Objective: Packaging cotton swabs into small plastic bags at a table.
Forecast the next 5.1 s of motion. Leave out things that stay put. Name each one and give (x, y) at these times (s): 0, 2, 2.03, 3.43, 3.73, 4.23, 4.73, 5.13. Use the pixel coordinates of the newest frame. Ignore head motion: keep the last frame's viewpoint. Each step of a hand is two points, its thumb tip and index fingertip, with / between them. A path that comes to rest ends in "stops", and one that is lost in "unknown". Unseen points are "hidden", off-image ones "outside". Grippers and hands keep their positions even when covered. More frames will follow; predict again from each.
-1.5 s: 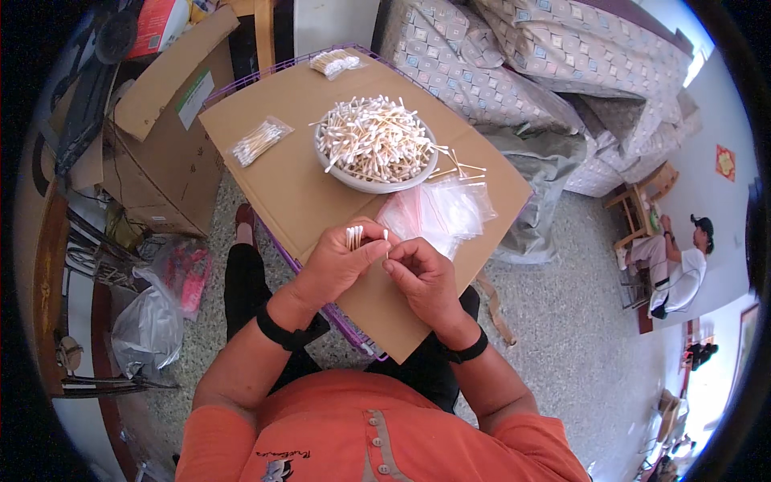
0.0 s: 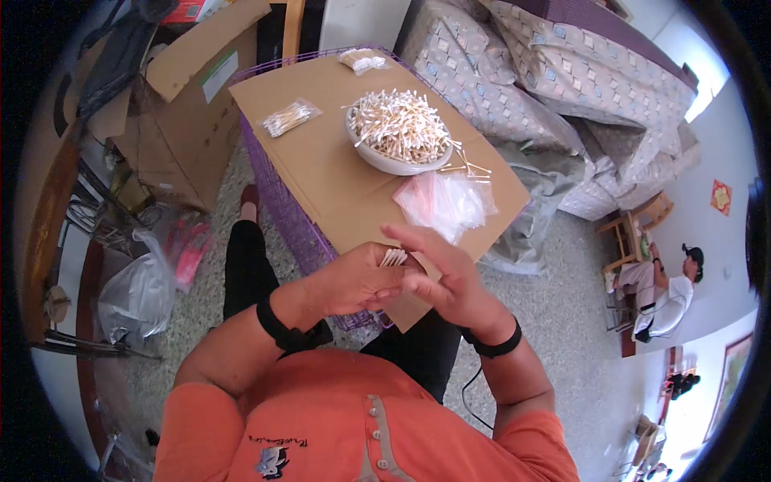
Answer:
small clear bag of cotton swabs: (289, 117) (308, 162) (309, 164) (369, 209) (385, 209) (399, 217) (390, 223) (384, 211)
small bunch of cotton swabs: (393, 258) (395, 257) (395, 257) (403, 237) (427, 201) (422, 209) (411, 204) hidden
left hand: (418, 267)/(421, 275) (282, 170)/(297, 155) (285, 173)/(299, 159) (376, 194)/(379, 189) (384, 190)/(383, 183) (394, 199)/(394, 189) (397, 204)/(395, 193) (379, 193)/(376, 185)
right hand: (400, 289)/(394, 232) (414, 256)/(414, 256) (414, 256)/(414, 256) (423, 240)/(423, 236) (445, 210)/(448, 204) (439, 219)/(442, 212) (424, 214)/(425, 205) (425, 214)/(425, 173)

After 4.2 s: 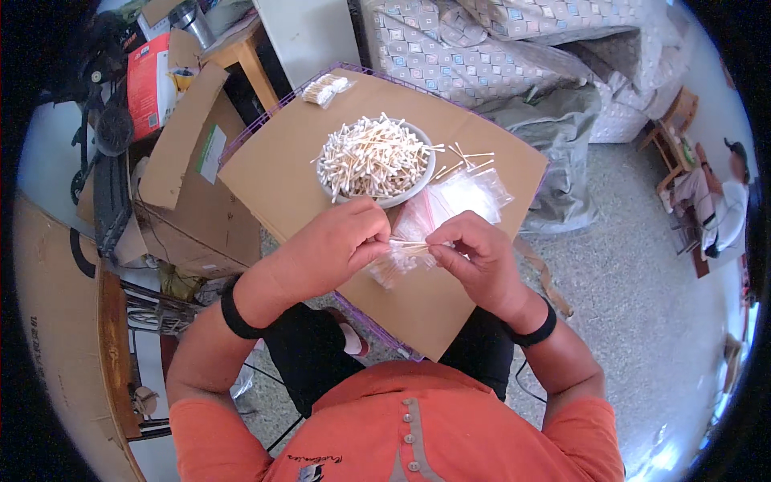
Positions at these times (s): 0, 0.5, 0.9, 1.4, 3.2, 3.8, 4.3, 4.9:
small clear bag of cotton swabs: (393, 264) (384, 273) (374, 262) (354, 269) (280, 182) stops
cotton swab: (478, 154) (478, 154) (478, 154) (478, 154) (478, 154) (467, 154) (478, 163) (391, 258)
left hand: (381, 250)/(376, 241) (385, 254)/(377, 245) (364, 249)/(357, 243) (346, 256)/(339, 249) (316, 226)/(324, 223) (370, 243)/(376, 239) (372, 246)/(379, 241) (375, 257)/(382, 247)
right hand: (434, 252)/(434, 244) (415, 254)/(412, 245) (413, 258)/(396, 218) (394, 285)/(366, 236) (493, 158)/(492, 154) (477, 149)/(480, 150) (489, 163)/(493, 163) (408, 268)/(412, 261)

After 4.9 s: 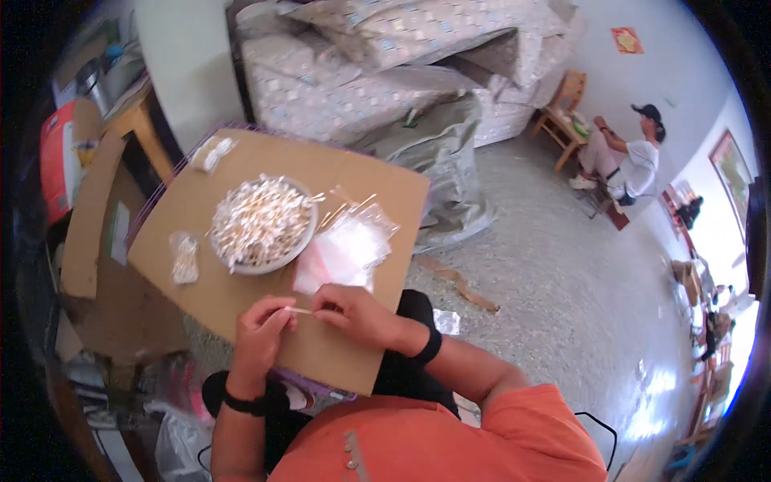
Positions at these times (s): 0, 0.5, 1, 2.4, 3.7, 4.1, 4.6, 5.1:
cotton swab: (301, 311) (301, 309) (320, 304) (304, 313) (295, 310) (295, 308) (270, 301) (280, 313)
cotton swab: (363, 202) (363, 202) (363, 202) (363, 202) (369, 205) (348, 238) (311, 299) (309, 312)
left hand: (287, 312)/(292, 302) (297, 313)/(304, 302) (309, 314)/(312, 305) (303, 314)/(308, 309) (294, 305)/(306, 305) (292, 302)/(305, 303) (286, 300)/(293, 289) (306, 311)/(311, 304)
right hand: (320, 316)/(322, 308) (323, 316)/(323, 307) (331, 308)/(332, 303) (321, 324)/(322, 314) (381, 200)/(378, 197) (388, 208)/(391, 204) (328, 310)/(324, 303) (324, 319)/(322, 312)

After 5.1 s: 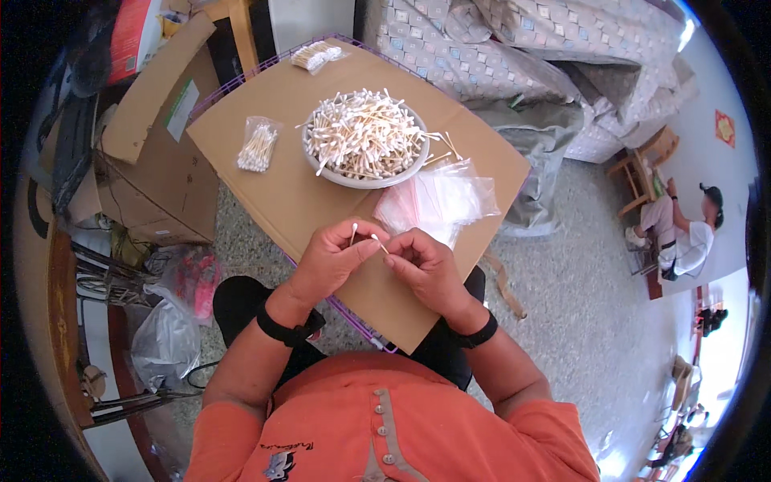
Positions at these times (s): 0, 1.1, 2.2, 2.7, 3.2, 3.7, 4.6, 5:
cotton swab: (352, 236) (372, 254) (356, 241) hidden hidden hidden hidden hidden
cotton swab: (382, 246) (399, 249) (383, 252) hidden hidden hidden hidden hidden
cotton swab: (452, 145) (452, 145) (452, 145) (452, 145) (452, 145) (452, 145) (444, 136) (423, 173)
left hand: (376, 244)/(383, 239) (392, 264)/(383, 259) (378, 244)/(387, 246) (392, 244)/(396, 242) (400, 251)/(404, 255) (364, 232)/(379, 241) (367, 238)/(380, 245) (355, 235)/(368, 231)
right hand: (388, 259)/(388, 251) (395, 257)/(401, 252) (383, 268)/(392, 264) (403, 258)/(407, 256) (407, 260)/(412, 257) (457, 210)/(457, 208) (449, 143)/(457, 144) (442, 213)/(439, 219)

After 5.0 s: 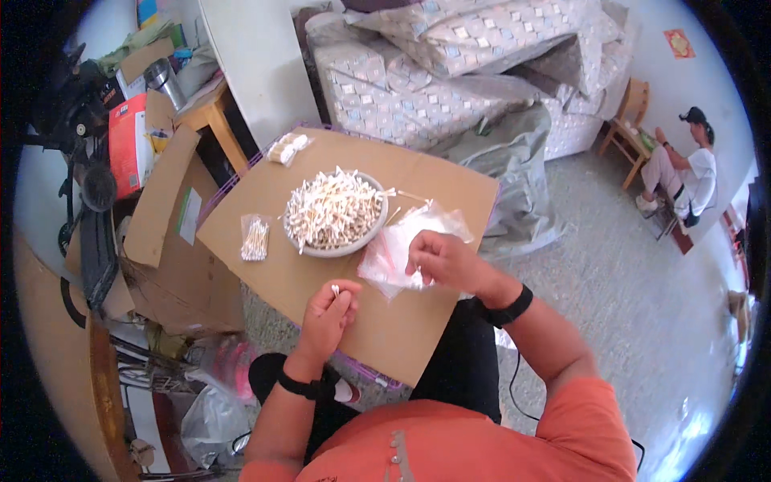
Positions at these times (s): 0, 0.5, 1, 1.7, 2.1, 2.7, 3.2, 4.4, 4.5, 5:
cotton swab: (398, 225) (370, 298) (394, 295) (382, 303) (373, 307) (374, 310) (370, 301) (393, 294) (382, 301) hidden
left hand: (346, 294)/(357, 288) (353, 297)/(363, 291) (371, 304)/(374, 298) (371, 302)/(374, 299) (367, 303)/(374, 301) (370, 305)/(371, 300) (363, 303)/(367, 295) (368, 299)/(375, 296) (355, 297)/(373, 292) (355, 303)/(377, 301)
right hand: (414, 256)/(414, 261) (382, 309)/(387, 305) (391, 301)/(393, 295) (383, 311)/(384, 307) (378, 317)/(382, 310) (379, 318)/(384, 310) (384, 311)/(390, 305) (389, 305)/(389, 300) (388, 316)/(388, 310) (382, 321)/(378, 312)

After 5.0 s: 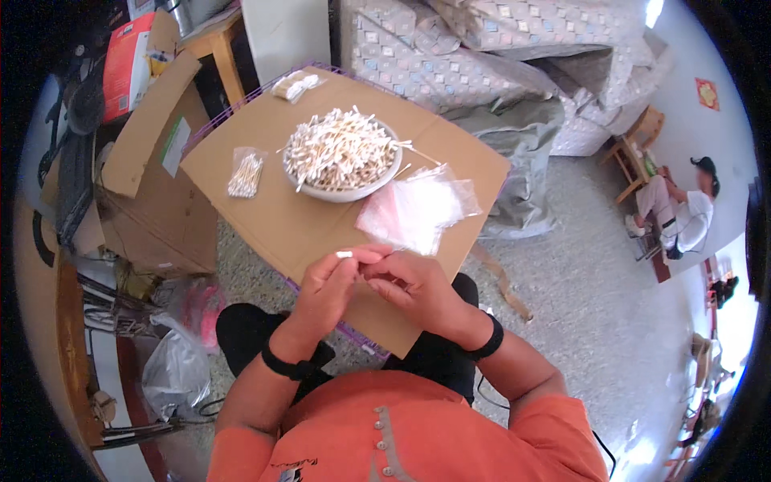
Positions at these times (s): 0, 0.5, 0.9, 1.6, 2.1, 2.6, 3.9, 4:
cotton swab: (425, 157) (422, 155) (427, 146) (367, 258) (369, 262) (359, 261) stops
left hand: (352, 257)/(376, 258) (352, 266)/(356, 263) (354, 268)/(362, 261) (351, 253)/(362, 250) (361, 264)/(366, 257) (354, 260)/(361, 256) stops
right hand: (378, 281)/(375, 271) (438, 160)/(443, 156) (437, 151)/(441, 150) (373, 273)/(376, 269) (372, 277)/(377, 271) (366, 277)/(365, 269) (367, 277)/(374, 271) (367, 277)/(374, 272)

